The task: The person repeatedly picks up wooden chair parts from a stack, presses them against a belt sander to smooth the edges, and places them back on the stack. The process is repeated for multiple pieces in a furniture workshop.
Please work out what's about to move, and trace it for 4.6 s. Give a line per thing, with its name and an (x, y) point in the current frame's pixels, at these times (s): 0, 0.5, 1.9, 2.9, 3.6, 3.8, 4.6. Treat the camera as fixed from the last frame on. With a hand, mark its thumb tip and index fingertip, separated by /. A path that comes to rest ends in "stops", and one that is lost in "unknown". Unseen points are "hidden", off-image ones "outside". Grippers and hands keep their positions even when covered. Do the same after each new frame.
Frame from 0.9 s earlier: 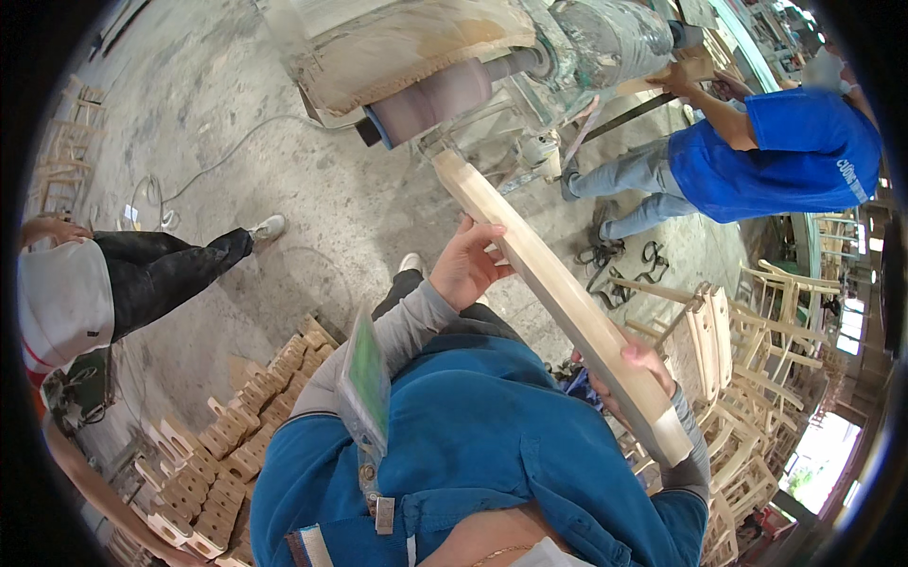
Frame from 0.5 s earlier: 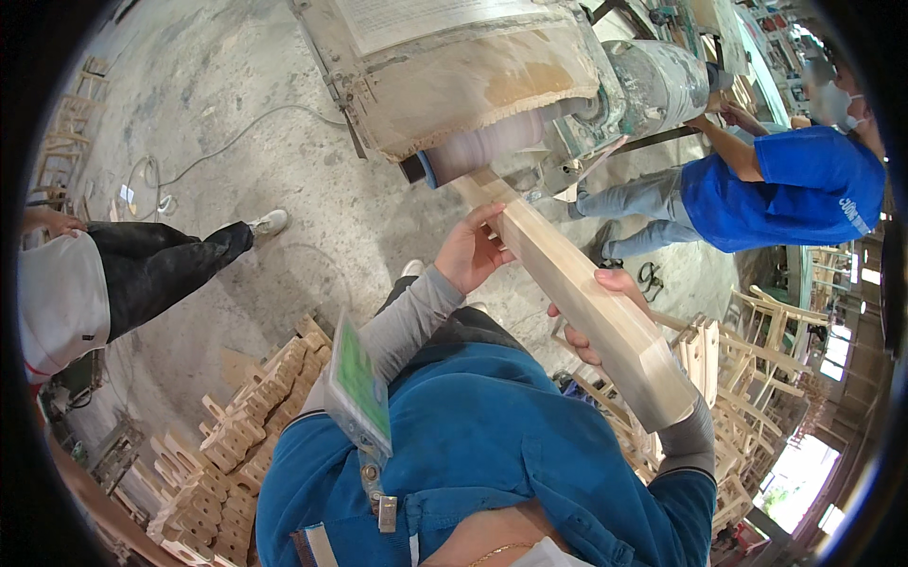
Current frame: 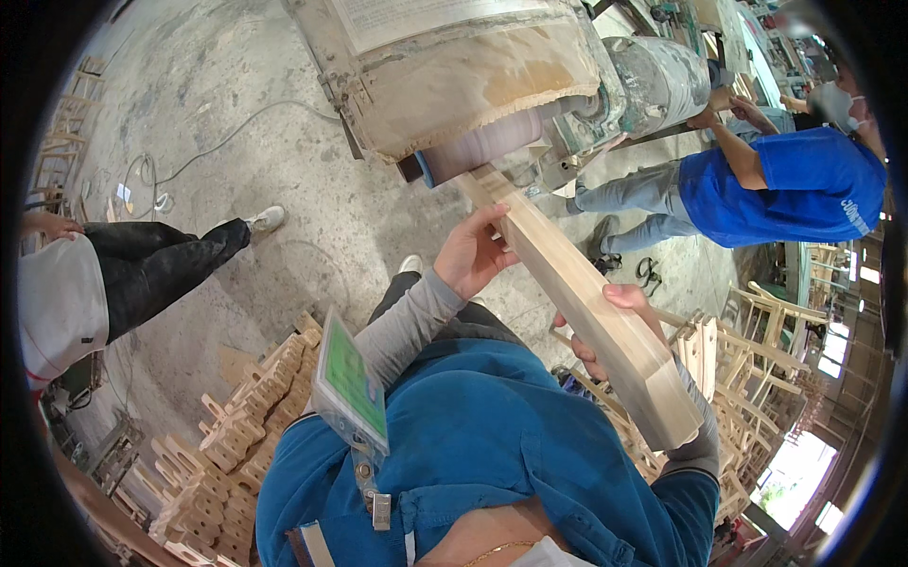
slotted wooden chair rail: (570, 283) (579, 315) (615, 356) (498, 199) (525, 194) (551, 212) (646, 357)
left hand: (501, 206)/(513, 205) (526, 247)/(537, 239) (588, 322)/(584, 298) (432, 189)/(448, 185) (447, 172)/(463, 167) (455, 172)/(476, 166) (615, 323)/(622, 305)
right hand: (608, 285)/(562, 321) (634, 345)/(579, 344) (667, 449)/(657, 380) (534, 221)/(542, 186) (571, 234)/(585, 195) (612, 279)/(632, 238) (693, 451)/(714, 430)

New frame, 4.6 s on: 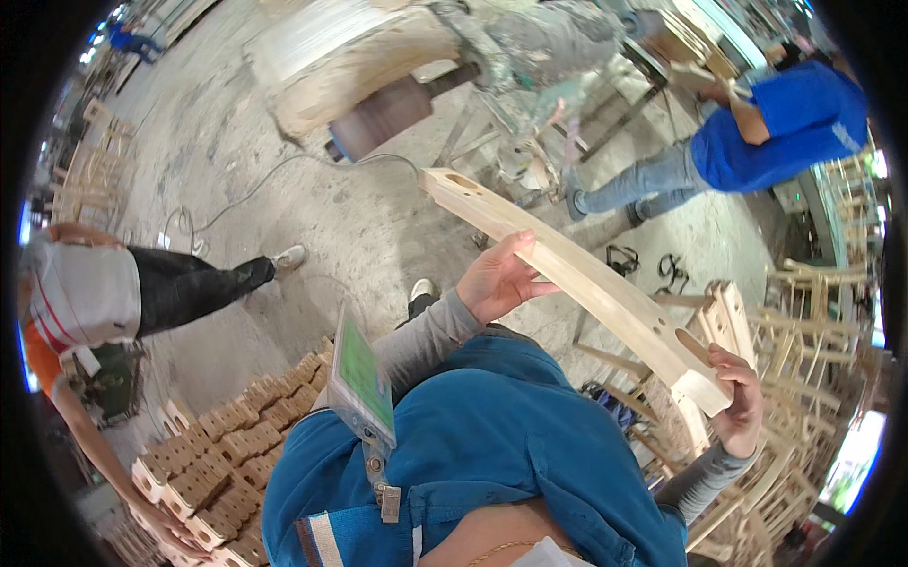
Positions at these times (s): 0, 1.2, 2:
slotted wooden chair rail: (579, 272) (672, 407) (719, 424)
left hand: (523, 236)/(545, 229) (680, 324)/(679, 314) (647, 362)/(637, 346)
right hand: (699, 405)/(718, 364) (669, 424)/(685, 409) (713, 405)/(704, 410)

